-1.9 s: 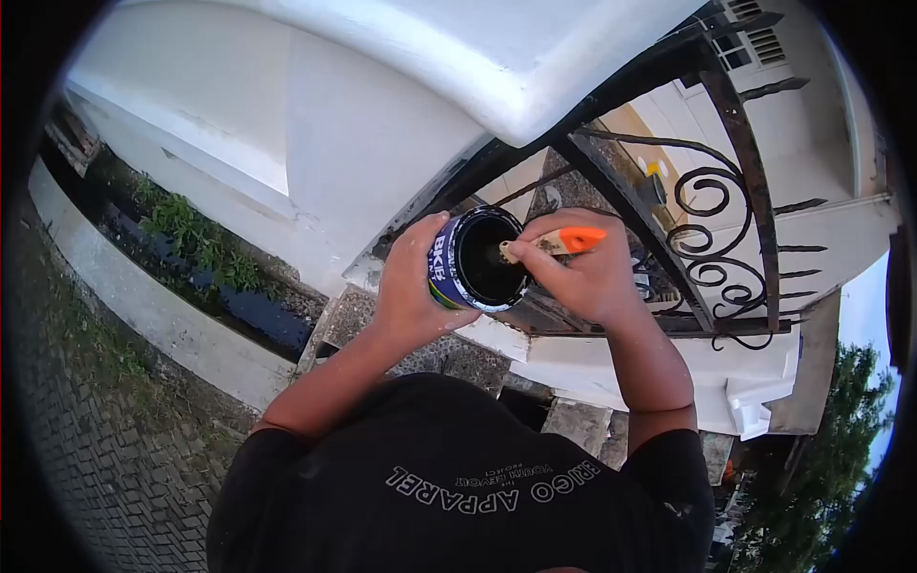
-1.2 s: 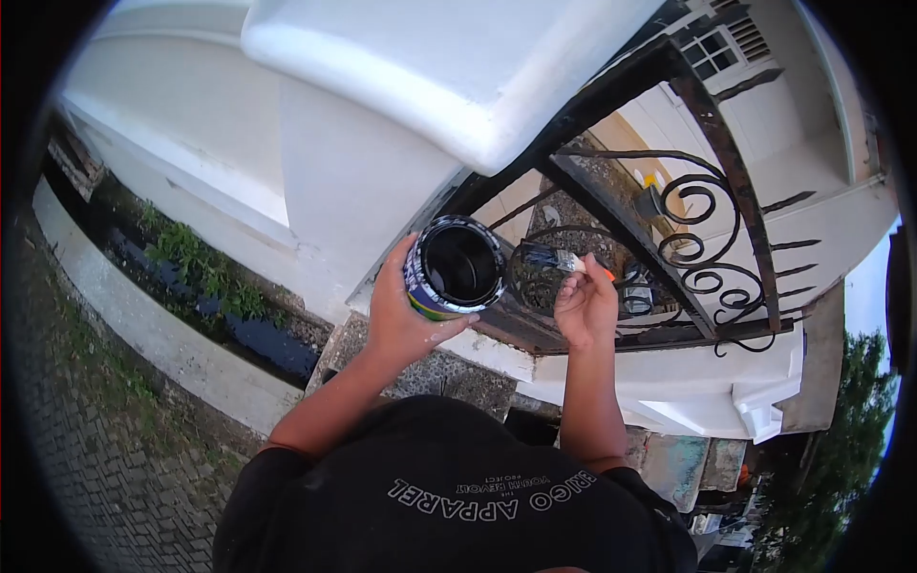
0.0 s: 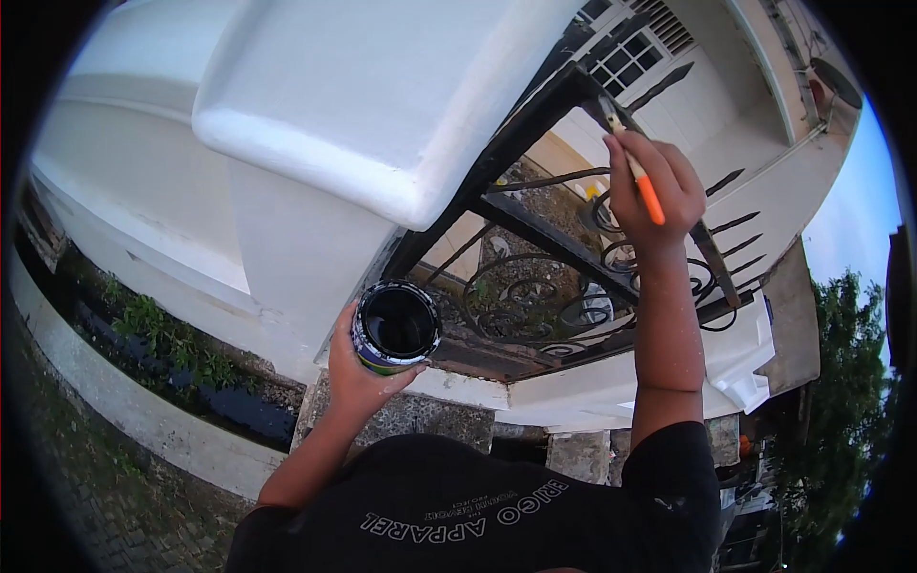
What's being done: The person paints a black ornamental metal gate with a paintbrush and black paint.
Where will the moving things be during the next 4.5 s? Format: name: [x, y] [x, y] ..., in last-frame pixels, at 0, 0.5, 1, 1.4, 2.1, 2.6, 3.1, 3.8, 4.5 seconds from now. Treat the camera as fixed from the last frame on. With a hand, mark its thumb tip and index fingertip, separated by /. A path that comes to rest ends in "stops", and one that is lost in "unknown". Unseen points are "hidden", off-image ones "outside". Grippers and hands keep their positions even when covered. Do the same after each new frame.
open can of black paint: [396, 327] [399, 332] [399, 338] [400, 339] [406, 340] [402, 345] [398, 350] [433, 395] [458, 375]
paintbrush with orange-tipped handle: [628, 155] [606, 140] [529, 183] [637, 92] [620, 114] [545, 172] [499, 220] [533, 391] [580, 365]
right hand: [612, 140]/[618, 137] [600, 142]/[595, 131] [546, 189]/[535, 182] [623, 92]/[628, 85] [614, 115]/[608, 107] [554, 186]/[540, 176] [506, 226]/[502, 219] [548, 392]/[538, 390] [598, 369]/[589, 361]

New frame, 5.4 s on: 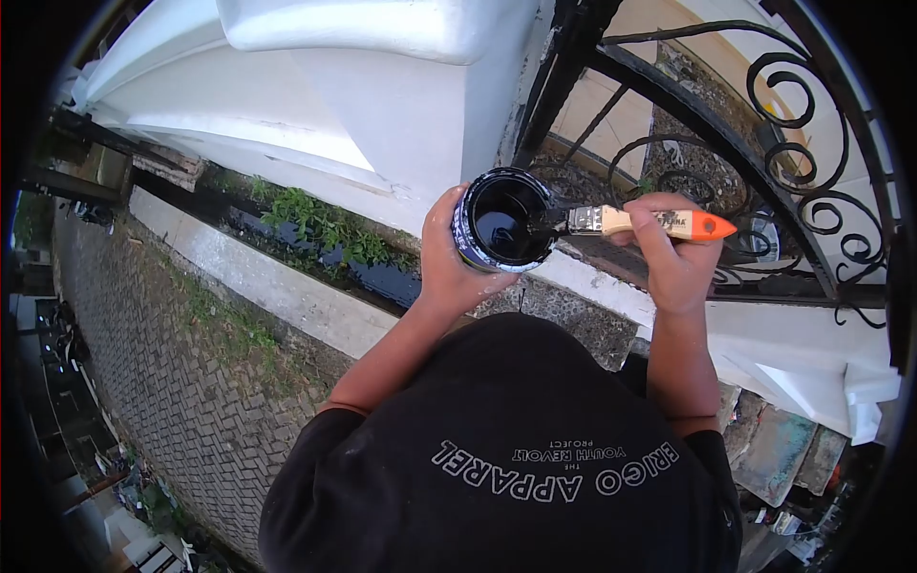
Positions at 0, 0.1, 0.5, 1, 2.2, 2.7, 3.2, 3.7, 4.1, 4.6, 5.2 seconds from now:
open can of black paint: [504, 221] [507, 220] [522, 224] [433, 223] [381, 205] [379, 204] [383, 206] [382, 209] [370, 211] [370, 214] [377, 220]
paintbrush with orange-tipped handle: [628, 221] [626, 228] [649, 229] [597, 107] [550, 138] [554, 106] [582, 94] [548, 71] [570, 136] [544, 123] [555, 130]
left hand: [515, 268]/[462, 190] [518, 268]/[463, 191] [554, 271]/[483, 199] [475, 275]/[405, 199] [418, 255]/[373, 179] [416, 257]/[372, 184] [419, 259]/[380, 185] [418, 260]/[378, 188] [411, 262]/[366, 186] [409, 263]/[369, 192] [418, 268]/[376, 195]
right hand: [628, 213]/[625, 207] [631, 219]/[630, 215] [677, 228]/[665, 223] [614, 120]/[608, 110] [541, 140]/[550, 130] [549, 129]/[551, 114] [571, 92]/[587, 86] [545, 79]/[553, 66] [562, 136]/[571, 130] [534, 126]/[544, 115] [546, 132]/[555, 121]

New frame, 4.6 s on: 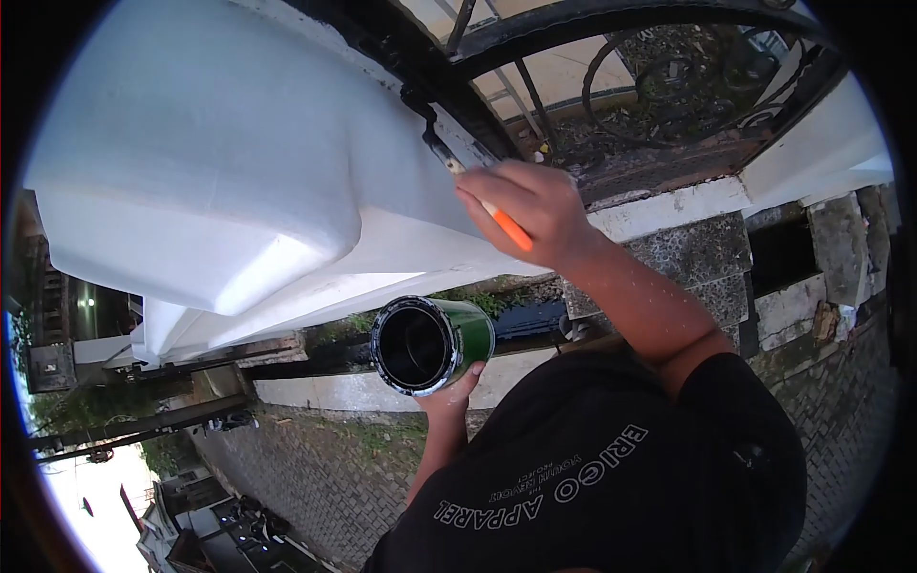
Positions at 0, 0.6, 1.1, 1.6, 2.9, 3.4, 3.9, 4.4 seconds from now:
open can of black paint: [427, 344] [437, 342] [463, 332] [488, 343] [562, 302] [545, 279] [519, 302] [496, 309]
paintbrush with orange-tipped handle: [474, 188] [490, 181] [447, 66] [530, 183] [631, 244] [661, 171] [580, 86] outside
left hand: [483, 361]/[416, 325] [493, 357]/[424, 321] [511, 358]/[428, 321] [533, 364]/[446, 342] [596, 326]/[503, 304] [598, 307]/[494, 282] [567, 330]/[469, 302] [546, 339]/[455, 298]
right hand: [471, 195]/[466, 184] [488, 187]/[480, 178] [429, 82]/[437, 57] [532, 192]/[513, 173] [629, 222]/[625, 217] [684, 138]/[670, 151] [619, 62]/[601, 74] outside

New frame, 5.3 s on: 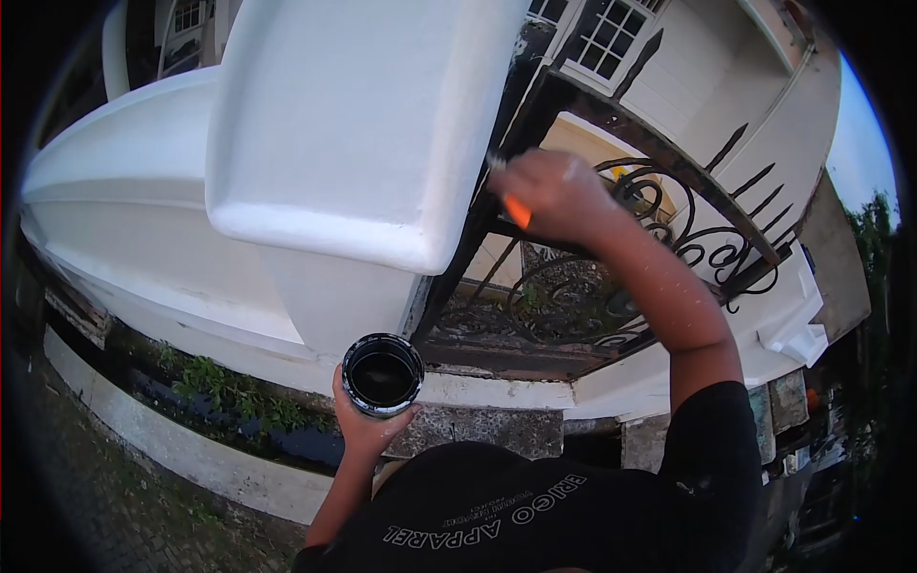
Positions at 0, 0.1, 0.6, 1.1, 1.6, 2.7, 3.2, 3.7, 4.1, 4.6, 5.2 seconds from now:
open can of black paint: [383, 375] [380, 374] [379, 374] [385, 369] [384, 370] [387, 373] [387, 374] [416, 367] [467, 351] [467, 351] [430, 345]
paintbrush with orange-tipped handle: [503, 182] [533, 108] [564, 65] [592, 30] [612, 10] outside [585, 35] [608, 145] [544, 298] [555, 280] [557, 148]
left hand: [418, 409]/[348, 359] [416, 409]/[343, 358] [414, 406]/[343, 357] [419, 401]/[348, 352] [418, 402]/[349, 353] [420, 404]/[348, 359] [423, 406]/[350, 359] [441, 401]/[372, 348] [482, 388]/[422, 332] [489, 387]/[424, 334] [463, 378]/[387, 330]
right hand: [515, 188]/[500, 176] [541, 120]/[525, 107] [565, 71]/[551, 59] [580, 34]/[578, 21] [588, 9]/[588, 0] outside [566, 51]/[560, 40] [608, 135]/[606, 134] [533, 293]/[535, 292] [571, 256]/[564, 261] [558, 138]/[558, 137]

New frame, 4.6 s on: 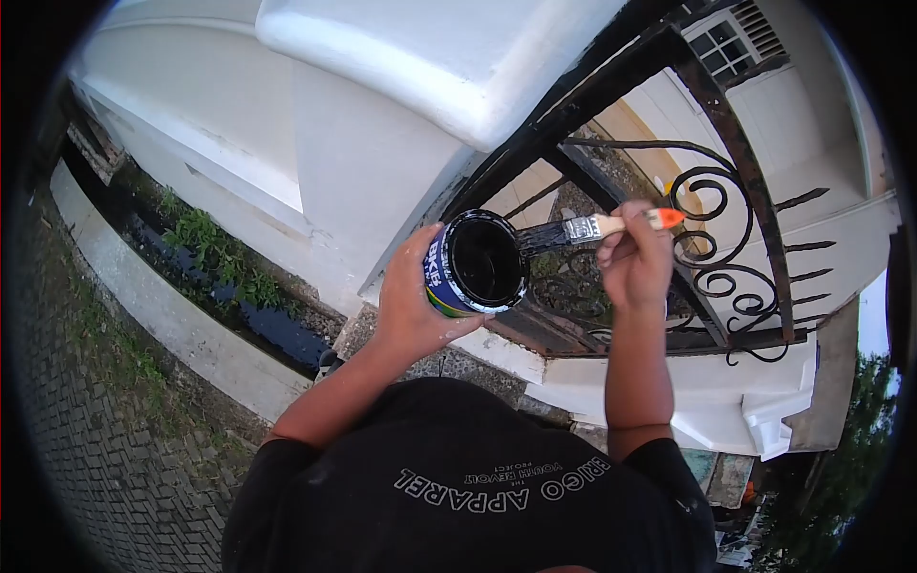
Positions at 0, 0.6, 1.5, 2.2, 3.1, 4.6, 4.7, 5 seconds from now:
open can of black paint: [476, 264] [438, 242] [414, 248] [449, 258] [431, 244] [408, 241] stops
paintbrush with orange-tipped handle: [600, 226] [658, 94] [573, 119] [547, 233] [579, 215] [552, 139] [574, 121] [666, 66]
left hand: [482, 314]/[437, 226] [459, 293]/[397, 209] [437, 298]/[373, 219] [456, 306]/[403, 218] [449, 298]/[389, 213] [432, 292]/[371, 213] stops
right hand: [628, 209]/[619, 210] [662, 85]/[662, 85] [590, 117]/[578, 105] [528, 225]/[526, 224] [614, 203]/[601, 207] [563, 127]/[556, 120] [578, 107]/[575, 97] [643, 43]/[657, 43]

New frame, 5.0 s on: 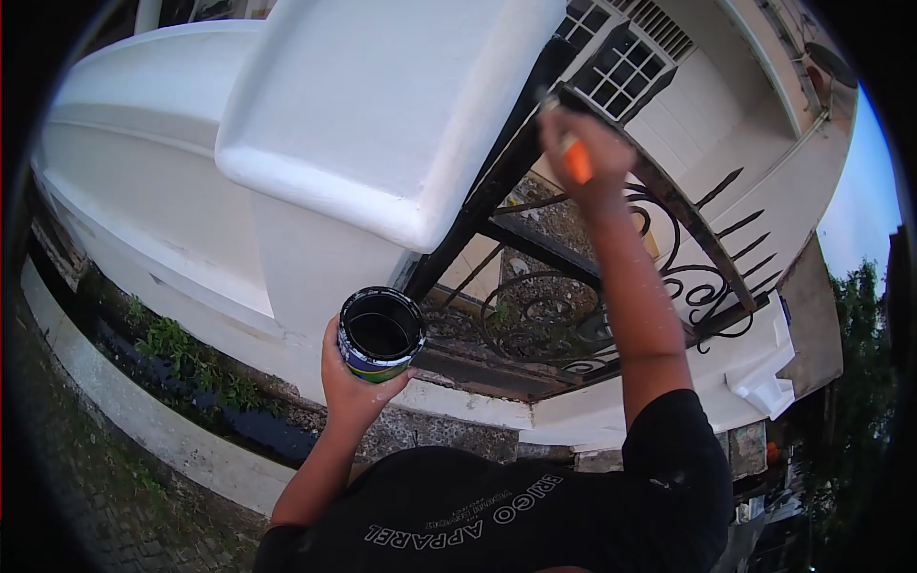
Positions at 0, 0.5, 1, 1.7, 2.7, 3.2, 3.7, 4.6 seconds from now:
open can of black paint: [381, 334] [369, 334] [359, 340] [339, 344] [331, 347] [329, 348] [328, 352] [315, 359]
paintbrush with orange-tipped handle: [563, 133] [507, 187] [527, 144] [582, 119] [561, 129] [548, 130] [534, 142] [482, 215]
left hand: [410, 373]/[343, 313] [403, 371]/[331, 314] [390, 379]/[321, 317] [382, 383]/[307, 324] [374, 386]/[300, 322] [372, 389]/[295, 327] [372, 394]/[297, 328] [357, 400]/[290, 336]
right hand: [541, 118]/[552, 115] [501, 174]/[510, 177] [516, 138]/[527, 142] [572, 106]/[585, 109] [552, 117]/[567, 116] [540, 126]/[552, 124] [526, 137]/[537, 137] [475, 215]/[482, 214]

